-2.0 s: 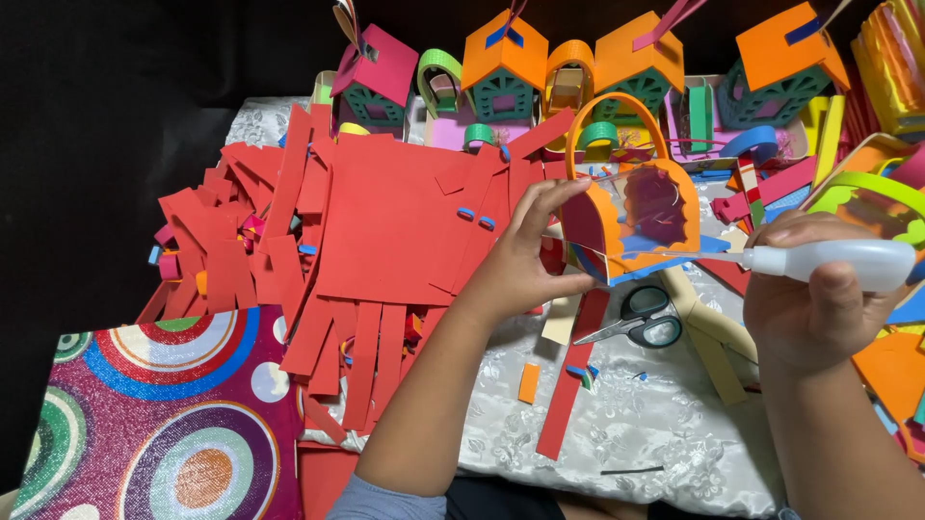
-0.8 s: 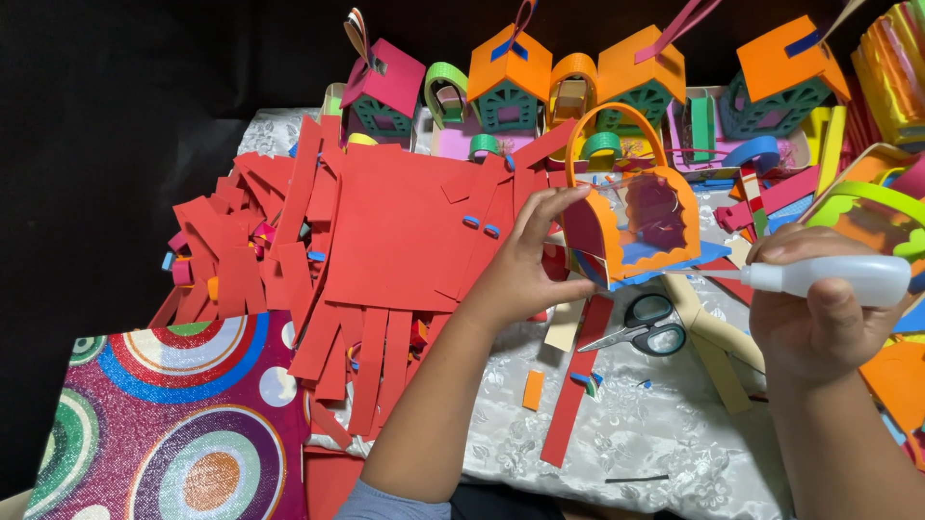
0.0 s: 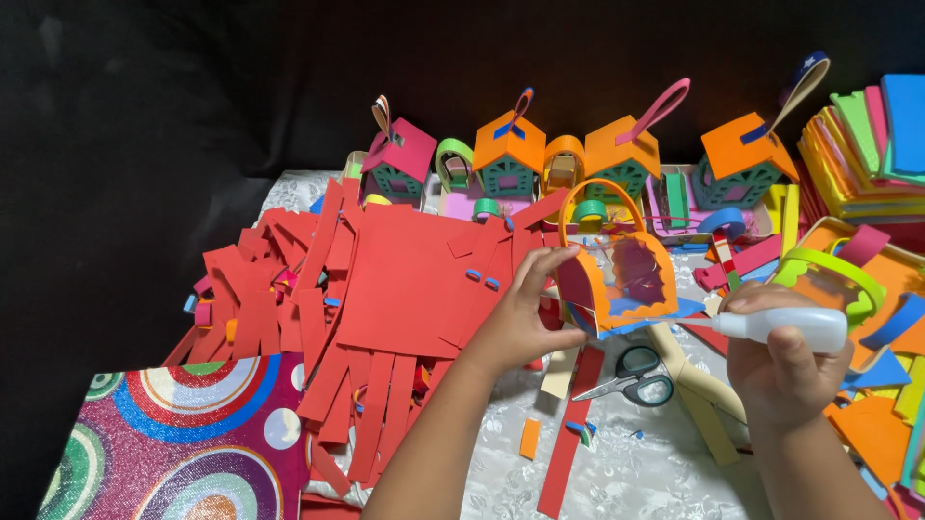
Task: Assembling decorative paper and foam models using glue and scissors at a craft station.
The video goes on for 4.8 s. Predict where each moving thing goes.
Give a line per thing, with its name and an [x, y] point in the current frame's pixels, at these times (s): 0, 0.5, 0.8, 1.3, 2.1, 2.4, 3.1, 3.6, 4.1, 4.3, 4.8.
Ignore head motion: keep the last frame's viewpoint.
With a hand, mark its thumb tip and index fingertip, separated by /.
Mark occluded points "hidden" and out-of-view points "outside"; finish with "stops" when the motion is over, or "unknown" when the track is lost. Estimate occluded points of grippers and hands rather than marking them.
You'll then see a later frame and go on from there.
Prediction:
white glue bottle: [786, 328] [785, 326] [784, 331] [785, 329] [802, 326] [803, 325] [817, 320] [830, 316] [843, 313] [860, 311] [871, 308]
left hand: [583, 333]/[580, 249] [584, 333]/[581, 250] [582, 331]/[576, 247] [580, 328]/[573, 245] [578, 326]/[566, 241] [577, 326]/[563, 241] stops
right hand: [780, 331]/[747, 315] [779, 324]/[746, 312] [777, 334]/[741, 320] [776, 331]/[744, 320] [795, 327]/[760, 316] [793, 325]/[764, 318] [804, 318]/[776, 308] [817, 313]/[787, 302] [833, 310]/[806, 309] [851, 305]/[821, 303] [858, 300]/[834, 295]

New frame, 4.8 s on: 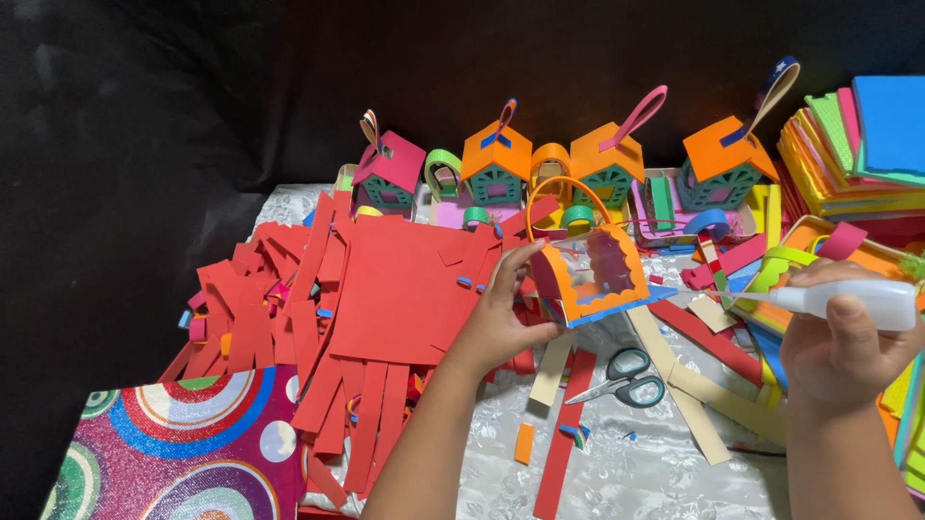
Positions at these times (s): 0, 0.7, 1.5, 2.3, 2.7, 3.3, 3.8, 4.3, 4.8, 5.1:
orange-handled foam basket with blue base: [593, 276] [592, 275] [594, 278] [598, 281] [593, 276] [517, 230] [509, 240] [495, 225] [540, 255] [593, 291]
white glue bottle: [851, 303] [869, 297] [781, 324] [748, 338] [783, 326] [675, 267] [683, 269] stops
glittery patterned strip with beige back: [549, 370] [549, 370] [549, 370] [549, 370] [549, 370] [549, 370] [549, 370] [571, 352] [654, 347] [632, 356]
left hand: [564, 326]/[543, 244] [563, 326]/[543, 245] [565, 329]/[547, 246] [567, 330]/[553, 247] [561, 327]/[543, 246] [498, 276]/[445, 224] [471, 263]/[430, 212] [442, 258]/[433, 222] [524, 303]/[472, 230] [564, 340]/[555, 264]
right hand: [837, 296]/[815, 292] [859, 292]/[848, 277] [773, 326]/[743, 317] [738, 342]/[713, 324] [775, 326]/[741, 308] [673, 272]/[690, 245] [645, 279]/[707, 250] [571, 379]/[544, 372] [664, 345]/[672, 347] [649, 357]/[635, 349]

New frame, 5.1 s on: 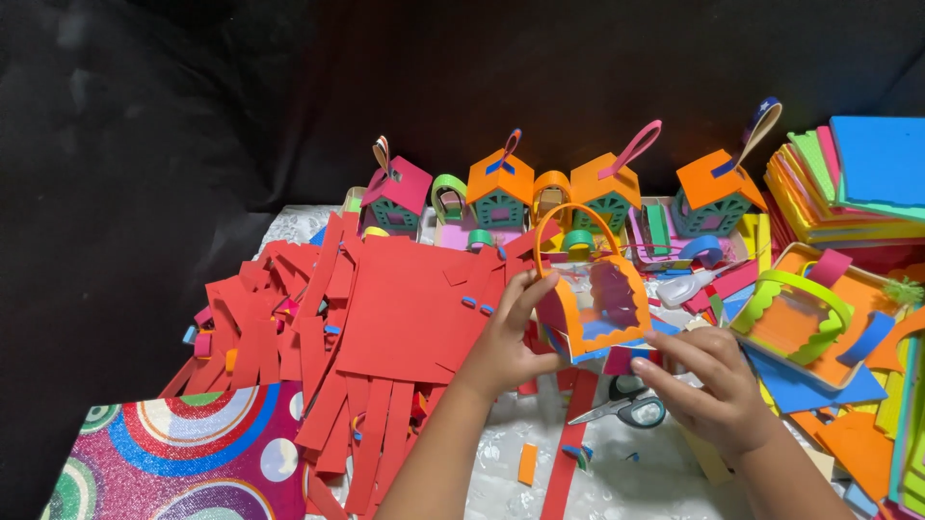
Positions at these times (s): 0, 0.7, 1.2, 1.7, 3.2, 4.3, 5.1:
glittery patterned strip with beige back: [643, 354] [605, 348] [602, 345] [603, 344] [603, 338] [602, 332] [605, 322]
left hand: [567, 356]/[559, 281] [569, 352]/[568, 282] [569, 353]/[568, 283] [570, 355]/[570, 283] [567, 351]/[569, 279] [592, 352]/[561, 269] [582, 342]/[556, 262]
right hand: [651, 372]/[637, 363] [630, 374]/[607, 353] [636, 371]/[602, 353] [635, 370]/[605, 352] [631, 365]/[594, 351] [653, 344]/[590, 348] [639, 339]/[604, 336]

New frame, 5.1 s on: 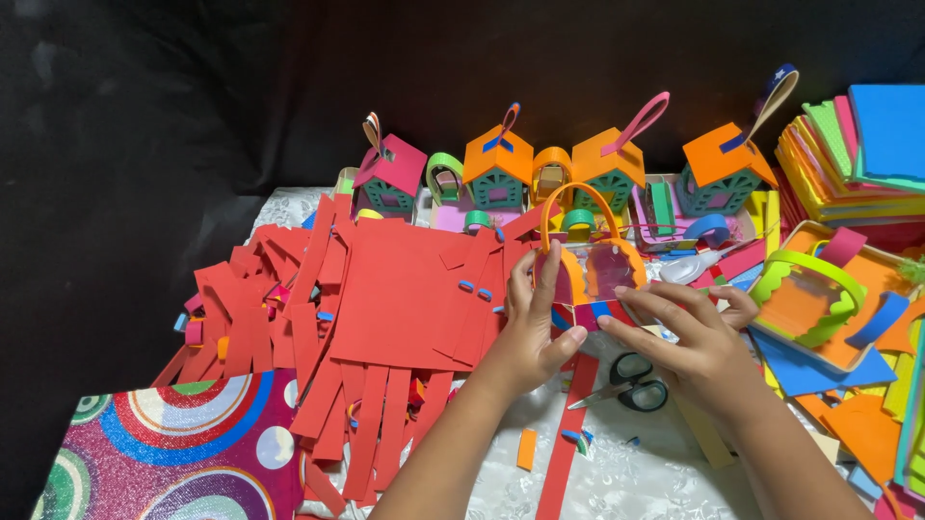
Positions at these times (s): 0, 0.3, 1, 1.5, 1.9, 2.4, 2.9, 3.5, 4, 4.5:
orange-handled foam basket with blue base: [596, 279] [594, 279] [592, 279] [591, 279] [591, 280] [572, 269] [579, 270] stops
glittery patterned strip with beige back: [610, 313] [608, 314] [605, 313] [605, 313] [604, 314] [619, 290] [642, 279] [651, 281] [647, 281] [643, 280]
left hand: [583, 328]/[557, 245] [584, 327]/[557, 244] [581, 327]/[554, 244] [582, 330]/[551, 244] [574, 319]/[547, 243] [536, 299]/[508, 231] [537, 286]/[514, 233] stops
right hand: [643, 325]/[607, 322] [639, 327]/[603, 322] [654, 319]/[602, 326] [645, 322]/[599, 326] [646, 325]/[597, 326] [651, 319]/[655, 300] [704, 289]/[710, 289] [698, 287]/[704, 273] [692, 287]/[698, 270] [686, 285]/[690, 269]

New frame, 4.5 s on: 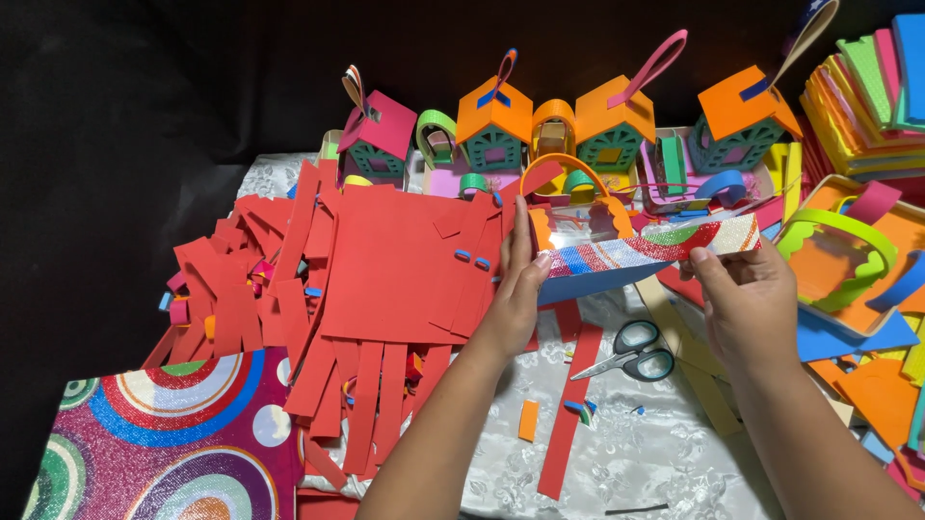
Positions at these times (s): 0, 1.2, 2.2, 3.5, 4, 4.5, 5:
left hand: [543, 254]/[516, 200] [585, 291]/[603, 277] [586, 288]/[602, 276] [579, 284]/[597, 268] [577, 287]/[596, 268] [578, 288]/[598, 275] [576, 287]/[592, 271]
right hand: [697, 251]/[703, 234] [705, 250]/[785, 214] [648, 279]/[648, 274] [669, 260]/[650, 247] [677, 256]/[660, 247] [640, 285]/[622, 268] [640, 283]/[622, 263]

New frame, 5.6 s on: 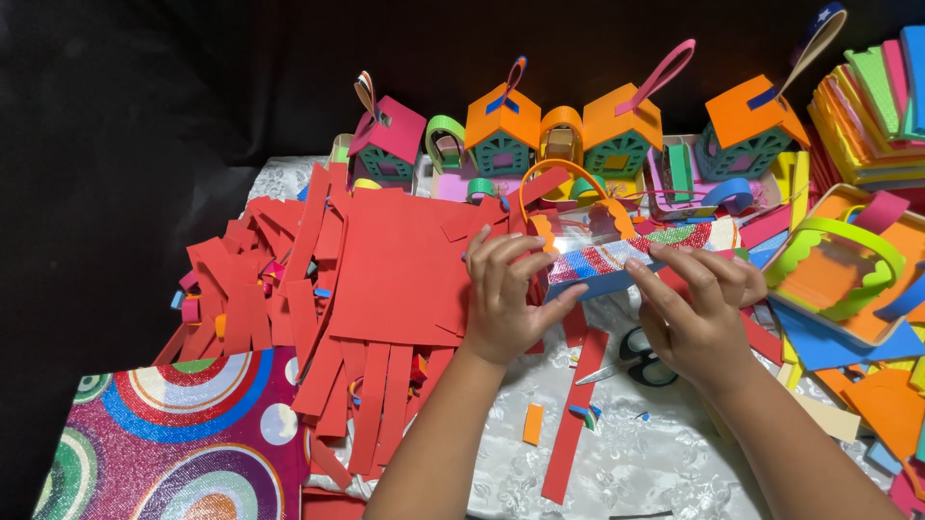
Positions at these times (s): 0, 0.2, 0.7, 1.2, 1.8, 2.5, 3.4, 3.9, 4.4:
orange-handled foam basket with blue base: [587, 241] [586, 242] [588, 244] [587, 243] [574, 235] [581, 239] [585, 255] [606, 267] [607, 254]
glittery patterned strip with beige back: [645, 250] [644, 250] [643, 252] [644, 251] [629, 247] [634, 264] [639, 319] [648, 352] [642, 335]
green-handled foam basket with orange base: [857, 264] [857, 264] [857, 264] [857, 264] [850, 264] [849, 265] [809, 253] stops
left hand: [586, 288]/[548, 257] [586, 295]/[548, 260] [522, 264]/[517, 235] [552, 260]/[517, 214] [520, 247]/[506, 207] [524, 259]/[512, 209] [507, 295]/[512, 214] [542, 308]/[544, 224] [549, 284]/[538, 220]
right hand: [647, 287]/[631, 268] [648, 288]/[632, 268] [646, 291]/[629, 270] [644, 288]/[629, 267] [762, 330]/[770, 328] [757, 324]/[782, 306] [678, 295]/[678, 252] [687, 283]/[690, 243] [698, 280]/[705, 240]

